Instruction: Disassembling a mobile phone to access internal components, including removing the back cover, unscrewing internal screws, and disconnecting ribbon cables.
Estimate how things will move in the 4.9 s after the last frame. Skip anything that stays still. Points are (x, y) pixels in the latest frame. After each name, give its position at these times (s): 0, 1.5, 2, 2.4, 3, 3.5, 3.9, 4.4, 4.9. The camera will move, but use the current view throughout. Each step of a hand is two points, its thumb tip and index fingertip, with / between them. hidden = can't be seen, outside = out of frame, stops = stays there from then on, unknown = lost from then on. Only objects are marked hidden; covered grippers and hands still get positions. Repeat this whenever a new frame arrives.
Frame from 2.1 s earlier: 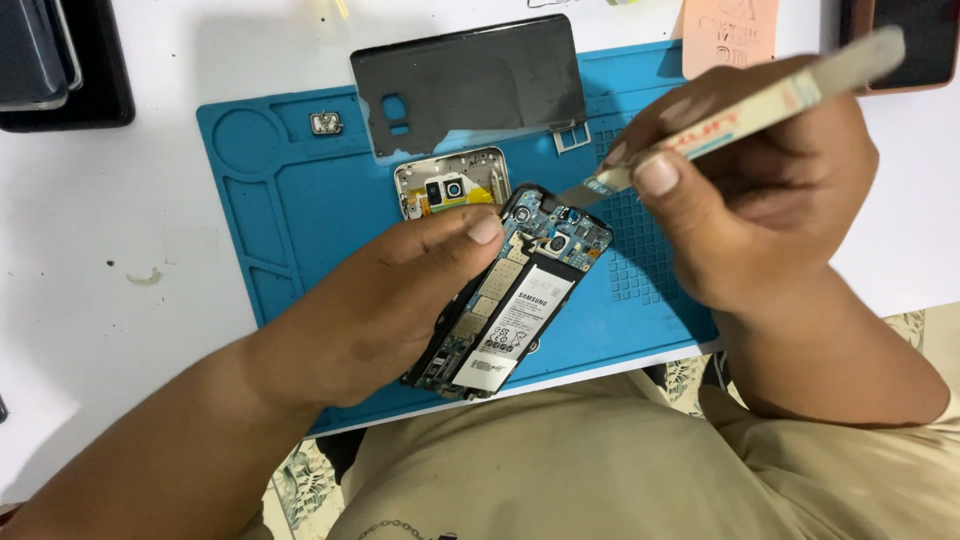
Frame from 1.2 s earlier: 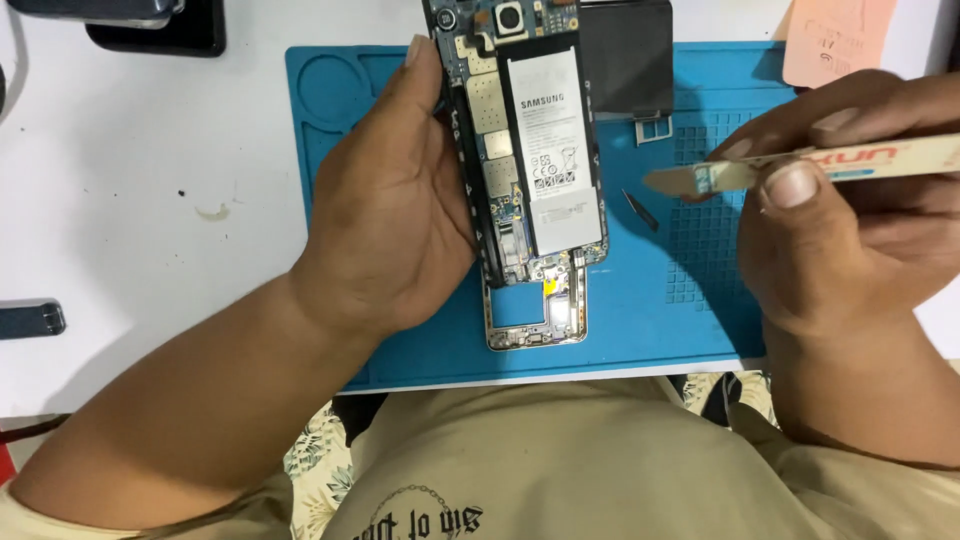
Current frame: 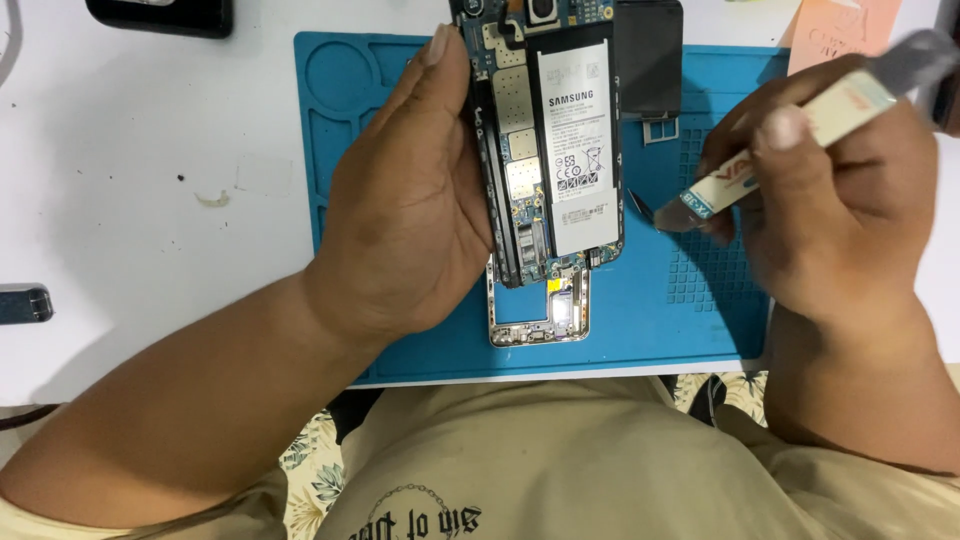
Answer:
opened Samsung phone with exposed battery and board: (543, 135) (596, 190) (612, 188) (636, 196) (638, 212) (636, 222) (626, 228) stops
flat metal Yaxun pry tool: (802, 132) (736, 155) (850, 82) (842, 100) (830, 104) (807, 117) (807, 101) (841, 87) (824, 98)
left hand: (439, 53)/(520, 25) (535, 115)/(594, 96) (566, 170)/(613, 99) (611, 189)/(633, 93) (613, 213)/(639, 122) (626, 225)/(651, 134) (618, 229)/(623, 134) (630, 227)/(645, 141) (638, 231)/(656, 137)
right hand: (771, 117)/(732, 140) (698, 175)/(686, 165) (807, 94)/(753, 85) (772, 107)/(742, 66) (767, 117)/(752, 105) (708, 155)/(755, 136) (716, 128)/(749, 151) (758, 123)/(775, 157) (702, 147)/(755, 148)

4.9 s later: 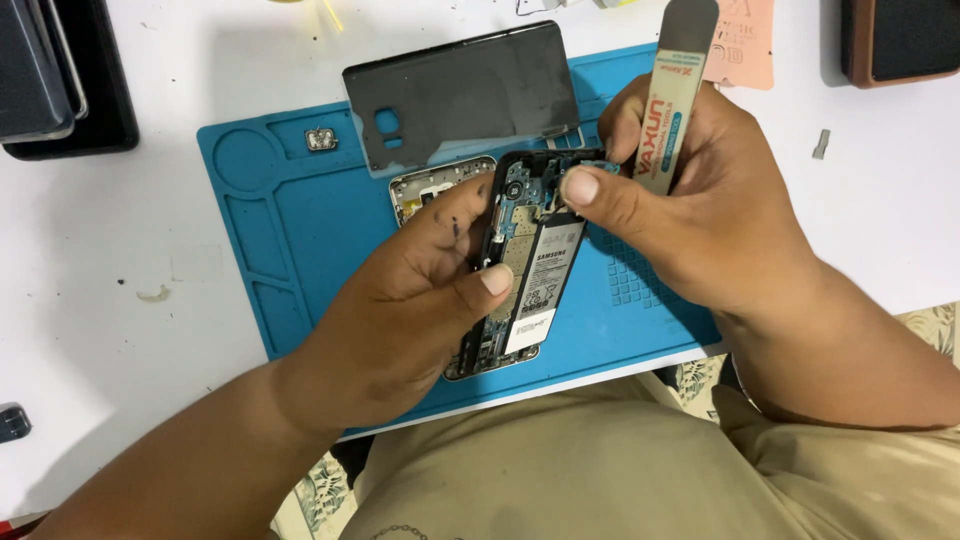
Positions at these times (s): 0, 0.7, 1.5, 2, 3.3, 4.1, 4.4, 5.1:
opened Samsung phone with exposed battery and board: (525, 261) (529, 256) (526, 254) (526, 254) (528, 250) (484, 207) (470, 202) (472, 204)
flat metal Yaxun pry tool: (669, 108) (697, 93) (688, 126) (693, 132) (653, 131) (705, 158) (628, 214) (589, 189)
left hand: (507, 271)/(534, 170) (500, 263)/(530, 172) (486, 265)/(513, 156) (486, 264)/(513, 152) (464, 242)/(504, 154) (424, 212)/(438, 105) (413, 199)/(426, 97) (413, 193)/(431, 104)
right hand: (574, 172)/(625, 162) (599, 160)/(626, 158) (576, 195)/(594, 135) (578, 199)/(601, 132) (579, 198)/(601, 120) (725, 147)/(658, 142) (567, 224)/(569, 201) (566, 200)/(551, 183)

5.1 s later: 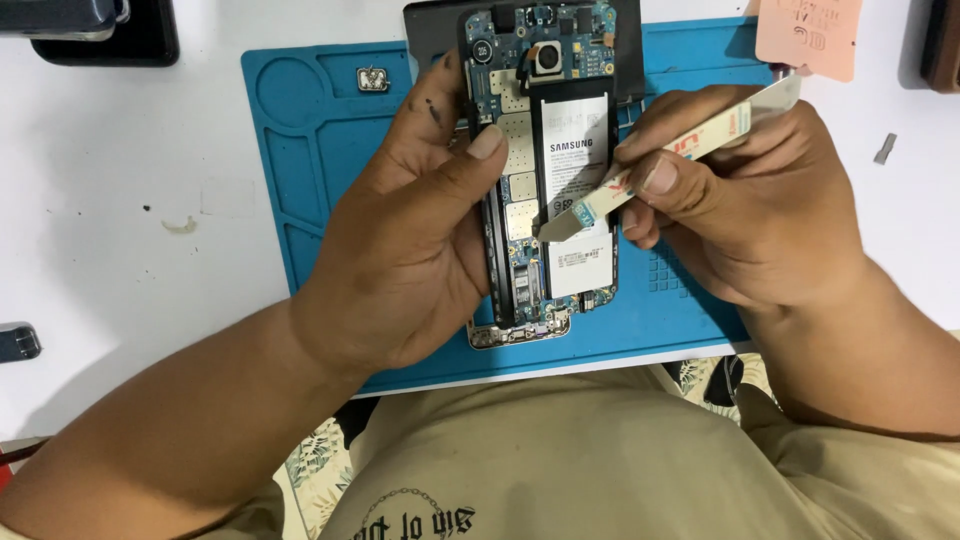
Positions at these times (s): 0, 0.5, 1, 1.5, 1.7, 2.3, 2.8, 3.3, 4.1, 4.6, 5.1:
opened Samsung phone with exposed battery and board: (545, 162) (535, 155) (546, 171) (544, 159) (538, 155) (534, 145) (533, 146) (529, 148) (558, 200) (544, 171) (534, 159)
flat metal Yaxun pry tool: (672, 159) (696, 170) (661, 152) (673, 151) (684, 160) (653, 148) (670, 153) (687, 175) (661, 184) (680, 168) (649, 164)
left hand: (492, 140)/(511, 48) (494, 138)/(506, 37) (498, 146)/(515, 50) (494, 143)/(504, 37) (499, 144)/(509, 38) (486, 134)/(486, 29) (483, 142)/(482, 25) (484, 139)/(487, 37) (511, 168)/(539, 76) (502, 159)/(513, 47) (517, 177)/(484, 44)
right hand: (649, 167)/(628, 150) (649, 180)/(639, 151) (643, 157)/(630, 147) (646, 158)/(626, 145) (641, 167)/(631, 152) (637, 151)/(620, 135) (657, 157)/(636, 139) (639, 183)/(638, 162) (642, 194)/(626, 186) (639, 171)/(630, 173) (640, 165)/(621, 152)

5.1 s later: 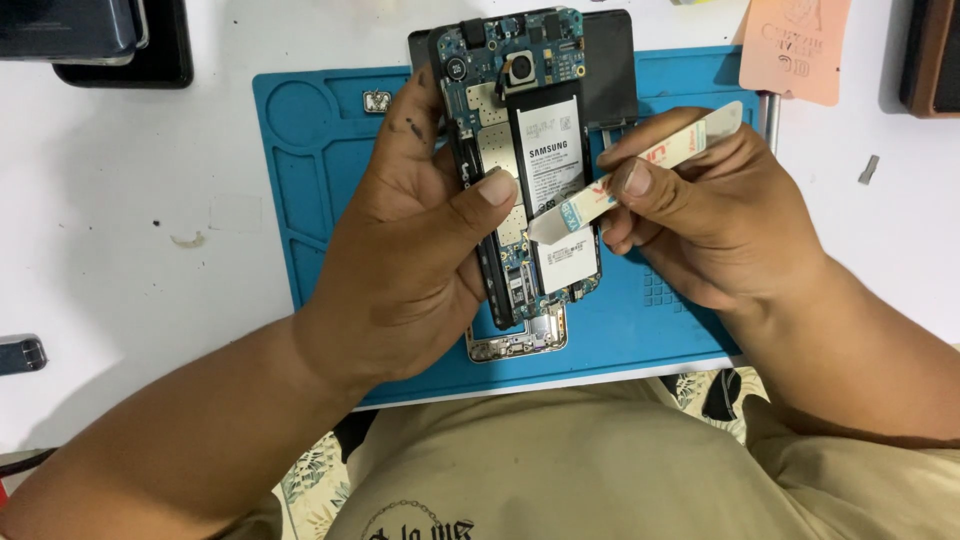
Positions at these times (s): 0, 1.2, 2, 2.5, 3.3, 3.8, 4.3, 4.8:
opened Samsung phone with exposed battery and board: (523, 165) (493, 144) (480, 163) (476, 171) (469, 165) (470, 158) (461, 149) (474, 151)
flat metal Yaxun pry tool: (636, 172) (689, 183) stops
silver precision screwdriver with red cap: (771, 120) (771, 120) (663, 374) (601, 362) (575, 349) (607, 360) (578, 340) (551, 309)
left hand: (506, 181)/(476, 57) (473, 148)/(441, 51) (479, 169)/(476, 74) (477, 176)/(467, 66) (462, 178)/(463, 65) (469, 169)/(459, 54) (457, 160)/(445, 53) (462, 154)/(454, 53)
right hand: (626, 172)/(609, 160) (780, 132)/(807, 156) (628, 384)/(687, 370) (589, 366)/(607, 362) (556, 360)/(556, 356) (603, 385)/(604, 352) (567, 373)/(561, 336) (531, 345)/(531, 346)

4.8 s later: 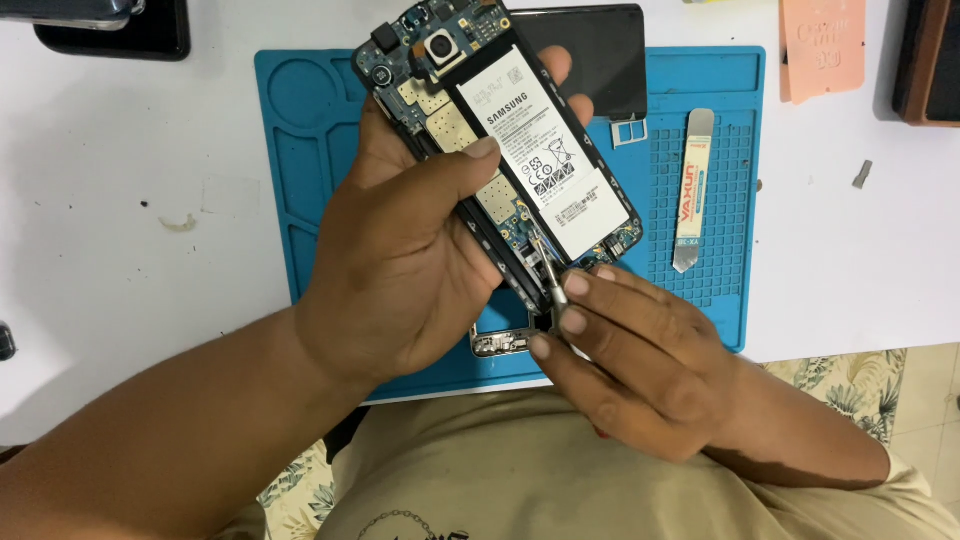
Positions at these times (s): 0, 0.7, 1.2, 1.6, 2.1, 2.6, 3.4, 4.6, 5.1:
silver precision screwdriver with red cap: (567, 307) (802, 260) (788, 306) (765, 289) (743, 366) (702, 383) (676, 321) (679, 352) (731, 297)
left hand: (491, 149)/(480, 47) (489, 138)/(474, 28) (493, 145)/(477, 33) (519, 163)/(542, 70) (500, 145)/(532, 70) (500, 152)/(519, 77) (477, 135)/(496, 80) (484, 132)/(515, 73) (484, 123)/(525, 74)
right hand: (543, 343)/(544, 345) (846, 255)/(820, 237) (712, 284)/(721, 261) (693, 290)/(914, 302) (654, 325)/(595, 307) (611, 381)/(641, 303) (657, 335)/(732, 305) (620, 351)/(675, 308) (693, 300)/(645, 309)

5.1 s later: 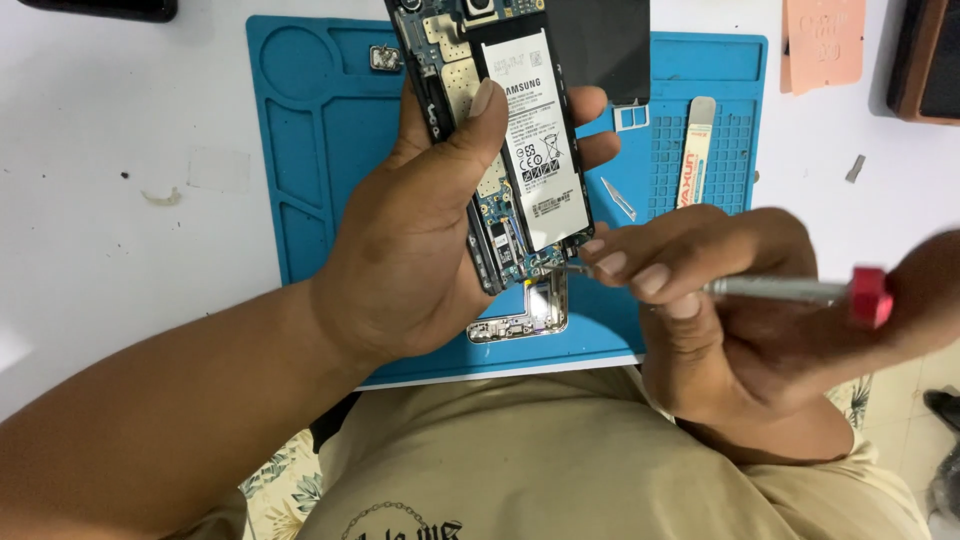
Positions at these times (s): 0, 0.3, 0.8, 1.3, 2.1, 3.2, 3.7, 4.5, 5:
opened Samsung phone with exposed battery and board: (499, 132) (498, 132) (489, 116) (502, 120) (517, 137) (585, 191) (593, 214) (598, 219) (612, 219)
silver precision screwdriver with red cap: (735, 285) (773, 242) (808, 191) (722, 204) (729, 222) (799, 114) (783, 101) (779, 111) (789, 108)
left hand: (488, 100)/(530, 52) (483, 104)/(520, 41) (458, 80)/(542, 45) (454, 77)/(565, 51) (427, 77)/(590, 78) (498, 109)/(641, 169) (536, 135)/(640, 189) (583, 142)/(603, 168) (592, 160)/(614, 155)
right hand: (697, 287)/(647, 296) (705, 253)/(927, 189) (737, 201)/(930, 90) (686, 214)/(844, 119) (648, 228)/(665, 219) (700, 130)/(719, 80) (709, 139)/(721, 120) (625, 203)/(725, 143) (654, 188)/(739, 148)

